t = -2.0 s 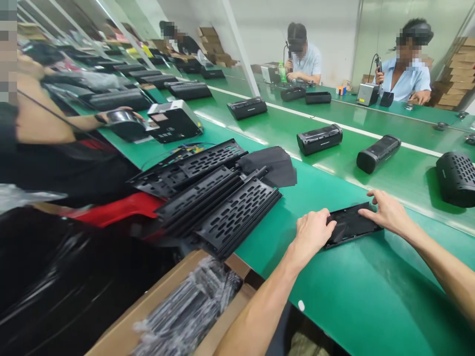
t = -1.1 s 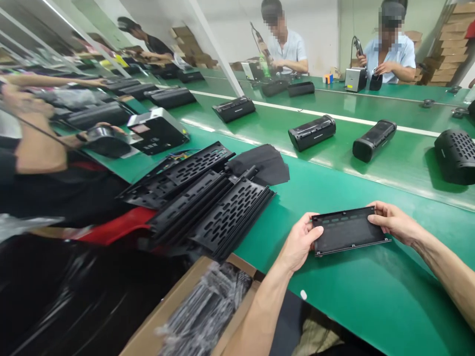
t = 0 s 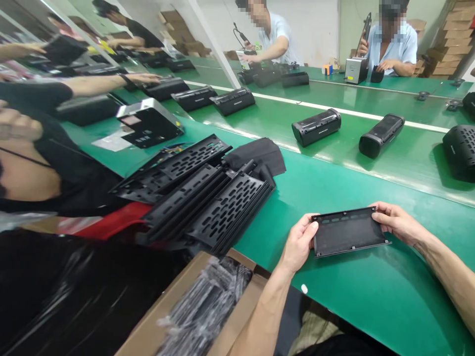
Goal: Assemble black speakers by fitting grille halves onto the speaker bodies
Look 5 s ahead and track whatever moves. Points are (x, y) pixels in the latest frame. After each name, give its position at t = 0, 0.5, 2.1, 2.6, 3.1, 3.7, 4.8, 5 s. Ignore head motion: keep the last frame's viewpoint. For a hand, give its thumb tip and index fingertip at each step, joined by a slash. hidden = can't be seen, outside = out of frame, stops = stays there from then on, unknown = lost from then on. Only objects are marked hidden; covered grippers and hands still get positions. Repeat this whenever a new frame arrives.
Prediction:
black mesh-lined grille half: (348, 231) (348, 232) (328, 252) (316, 238) (329, 233) (347, 258) (342, 257) (341, 257)
black speaker body: (381, 135) (381, 135) (381, 135) (383, 149) (385, 160) (344, 218) (350, 222) (349, 224)
left hand: (321, 222)/(321, 219) (319, 220)/(323, 217) (318, 219)/(353, 240) (293, 218)/(328, 213) (311, 231)/(327, 217) (328, 246)/(334, 202) (332, 246)/(331, 198) (331, 248)/(332, 197)

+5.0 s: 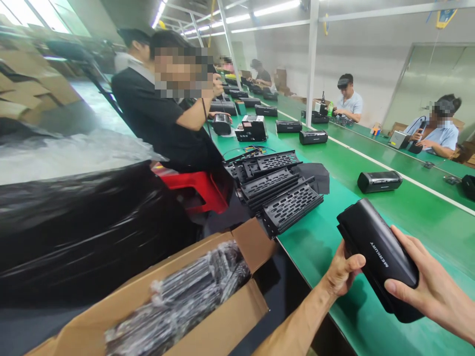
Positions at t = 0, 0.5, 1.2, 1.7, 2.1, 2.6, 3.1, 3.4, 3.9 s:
black mesh-lined grille half: (369, 278) (369, 279) (368, 278) (365, 270) (366, 253) (379, 263) (383, 260) (375, 257) (392, 266)
black speaker body: (380, 252) (380, 252) (377, 252) (372, 247) (375, 233) (384, 242) (386, 241) (379, 239) (391, 244)
left hand: (367, 261)/(368, 226) (367, 262)/(367, 225) (365, 261)/(368, 228) (362, 255)/(363, 229) (353, 234)/(347, 207) (358, 252)/(354, 204) (360, 244)/(355, 208) (351, 236)/(347, 205) (376, 264)/(359, 207)
right hand: (389, 274)/(390, 228) (389, 274)/(390, 229) (386, 276)/(388, 228) (382, 276)/(381, 224) (388, 269)/(411, 235) (408, 278)/(412, 239) (411, 269)/(413, 235) (412, 267)/(411, 235) (401, 269)/(408, 230)

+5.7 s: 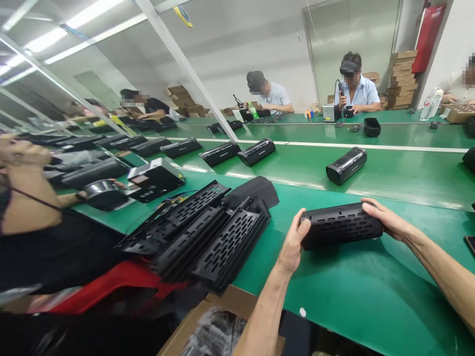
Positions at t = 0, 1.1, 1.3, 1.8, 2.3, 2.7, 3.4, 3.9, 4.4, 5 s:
black mesh-lined grille half: (342, 228) (339, 216) (340, 210) hidden hidden hidden (418, 166) stops
black speaker body: (342, 222) (340, 228) (341, 223) hidden hidden hidden (419, 171) stops
black perforated grille half: (232, 246) (232, 246) (232, 246) (232, 246) (232, 246) (234, 242) (338, 267) (338, 267) (349, 263) (344, 250)
black mesh sheet: hidden hidden hidden (252, 197) (252, 197) (255, 198) (366, 209) (352, 257) (350, 267) (346, 257)
right hand: (362, 207)/(359, 199) (364, 221)/(361, 202) (368, 217)/(366, 200) unknown

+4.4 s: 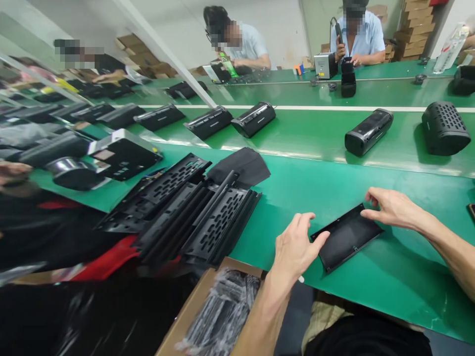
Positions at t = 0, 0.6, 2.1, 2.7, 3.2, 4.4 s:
black perforated grille half: (347, 238) (341, 228) (337, 229) (336, 231) (335, 232) (245, 229)
black mesh sheet: (347, 238) (343, 231) (341, 233) (341, 233) (342, 233) (287, 217)
black speaker body: (369, 132) (369, 132) (369, 132) (369, 132) (369, 132) (357, 128)
left hand: (323, 232)/(318, 221) (322, 227)/(314, 220) (315, 233)/(318, 219) (317, 236)/(319, 220) (310, 229)/(318, 223) (283, 216)/(310, 203)
right hand: (365, 214)/(367, 208) (358, 213)/(360, 209) (362, 214)/(361, 210) (362, 211)/(363, 210) (363, 210)/(366, 209) (349, 125)/(359, 119)

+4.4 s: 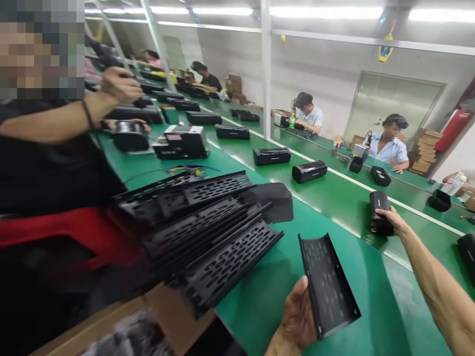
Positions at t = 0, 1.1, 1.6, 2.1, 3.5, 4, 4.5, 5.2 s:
black perforated grille half: (329, 284) (341, 295) (335, 281) (371, 292) (347, 298) (344, 284) (347, 270) (351, 269)
black speaker body: (381, 213) (343, 278) (342, 267) (380, 275) (380, 280) (368, 270) (365, 266) (367, 259)
left hand: (304, 277)/(333, 274) (338, 295)/(342, 252) (333, 275)/(337, 256) (337, 288)/(329, 225) (323, 285)/(309, 235) (322, 271)/(306, 230) (322, 250)/(312, 232) (326, 275)/(314, 225)
right hand: (373, 207)/(380, 204) (363, 303)/(351, 248) (359, 297)/(377, 253) (398, 292)/(398, 247) (381, 290)/(377, 245) (377, 284)/(372, 244) (380, 270)/(368, 245) (380, 286)/(374, 244)

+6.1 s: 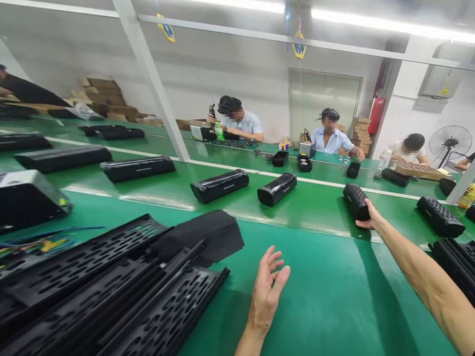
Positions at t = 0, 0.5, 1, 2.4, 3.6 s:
black perforated grille half: (174, 316) (174, 316) (166, 344) (305, 312) (311, 301)
black mesh sheet: (204, 237) (204, 237) (204, 237) (238, 242) (309, 303)

